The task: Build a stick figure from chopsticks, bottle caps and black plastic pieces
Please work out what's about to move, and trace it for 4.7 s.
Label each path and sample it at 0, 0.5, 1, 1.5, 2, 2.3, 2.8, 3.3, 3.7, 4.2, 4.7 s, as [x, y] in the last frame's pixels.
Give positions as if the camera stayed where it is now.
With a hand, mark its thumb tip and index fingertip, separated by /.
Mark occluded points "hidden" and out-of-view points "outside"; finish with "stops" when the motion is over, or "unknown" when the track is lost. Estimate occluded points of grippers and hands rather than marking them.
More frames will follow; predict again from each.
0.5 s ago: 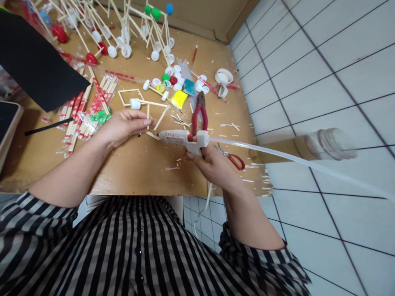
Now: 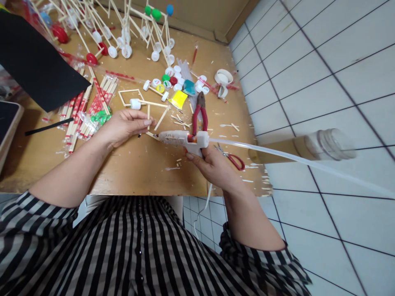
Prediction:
white hot glue gun: [188, 140] [193, 141] [194, 143] [193, 142] [193, 143] [194, 142] [193, 142] [194, 140] [213, 132] [243, 122] [235, 123]
right hand: [185, 152]/[183, 151] [190, 153]/[185, 149] [192, 155]/[188, 151] [191, 155]/[186, 150] [191, 155]/[186, 149] [191, 155]/[186, 149] [191, 154]/[184, 145] [191, 152]/[186, 150] [208, 145]/[211, 152] [232, 123]/[240, 123] [235, 122]/[233, 120]

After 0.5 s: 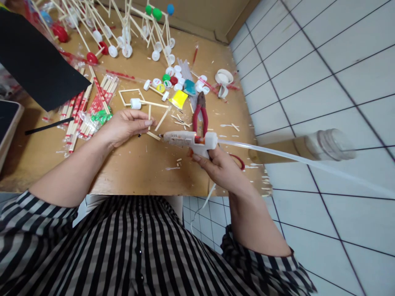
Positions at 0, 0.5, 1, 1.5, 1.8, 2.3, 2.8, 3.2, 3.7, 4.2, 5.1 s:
white hot glue gun: [194, 141] [194, 143] [194, 142] [194, 143] [194, 142] [194, 142] [194, 140] [214, 132] [243, 122] [235, 123] [239, 129]
chopstick frame with angled struts: [154, 119] [154, 119] [154, 119] [154, 119] [154, 119] [154, 119] [154, 119] [153, 115] [154, 118] [155, 119] [160, 125]
left hand: [156, 124]/[150, 120] [156, 124]/[150, 121] [156, 124]/[152, 121] [157, 124]/[151, 121] [157, 124]/[151, 121] [156, 123]/[151, 121] [156, 123]/[151, 121] [155, 119]/[149, 117] [158, 125]/[150, 118] [158, 125]/[151, 119] [160, 131]/[157, 127]
right hand: [191, 153]/[185, 149] [193, 155]/[189, 151] [191, 155]/[186, 150] [191, 155]/[186, 149] [191, 155]/[186, 149] [191, 154]/[185, 145] [191, 152]/[187, 150] [208, 145]/[211, 152] [232, 123]/[241, 123] [236, 122]/[233, 120] [162, 133]/[163, 134]

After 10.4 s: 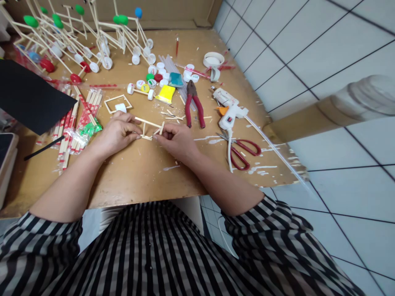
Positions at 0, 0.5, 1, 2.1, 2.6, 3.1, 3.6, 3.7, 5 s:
right hand: [153, 135]/[163, 140] [154, 136]/[163, 142] [155, 139]/[159, 145] [151, 137]/[156, 145] stops

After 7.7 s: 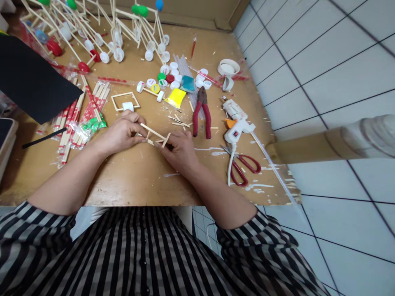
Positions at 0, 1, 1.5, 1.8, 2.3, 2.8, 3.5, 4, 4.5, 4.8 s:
right hand: [154, 141]/[157, 148] [154, 141]/[157, 148] [153, 141]/[157, 148] [154, 141]/[157, 148] [154, 141]/[157, 148] [154, 141]/[157, 149] [154, 141]/[158, 149] [153, 141]/[153, 146] [154, 142]/[157, 148] [166, 143]/[168, 149]

